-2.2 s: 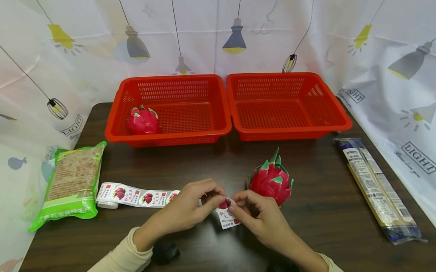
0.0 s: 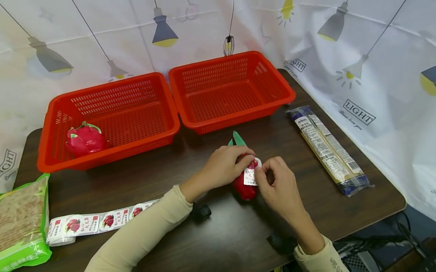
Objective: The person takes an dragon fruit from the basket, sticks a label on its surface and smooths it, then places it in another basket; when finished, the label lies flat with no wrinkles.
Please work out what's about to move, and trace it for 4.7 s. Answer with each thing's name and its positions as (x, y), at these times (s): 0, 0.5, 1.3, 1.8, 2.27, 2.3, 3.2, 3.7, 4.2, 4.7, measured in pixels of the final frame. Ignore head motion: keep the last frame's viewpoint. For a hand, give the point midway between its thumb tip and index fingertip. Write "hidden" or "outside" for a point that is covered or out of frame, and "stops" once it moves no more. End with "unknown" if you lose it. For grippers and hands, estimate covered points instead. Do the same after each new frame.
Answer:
red dragon fruit: (247, 178) (244, 179) (240, 181) (237, 180) (236, 174) (236, 175) (227, 184) (227, 87) (248, 88) (257, 94)
white dragon fruit label sticker: (252, 172) (250, 171) (244, 174) (241, 175) (235, 176) (233, 176) (223, 187) (221, 85) (246, 84) (256, 91)
left hand: (260, 157) (256, 157) (248, 157) (245, 172) (242, 171) (241, 171) (233, 178) (236, 88) (255, 88) (261, 94)
right hand: (267, 172) (264, 170) (255, 179) (259, 173) (271, 157) (276, 150) (299, 97) (300, 98) stops

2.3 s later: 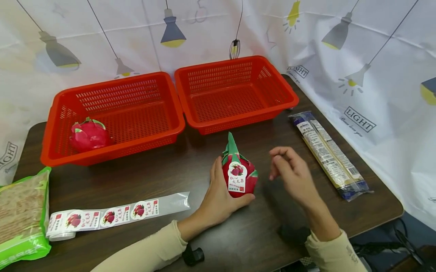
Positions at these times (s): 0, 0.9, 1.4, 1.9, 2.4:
red dragon fruit: (239, 175) (232, 184) (235, 89) (252, 92) (261, 98)
white dragon fruit label sticker: (236, 177) (226, 187) (229, 86) (251, 87) (260, 94)
left hand: (244, 172) (237, 179) (244, 90) (260, 91) (265, 97)
right hand: (280, 153) (302, 102) (303, 103) stops

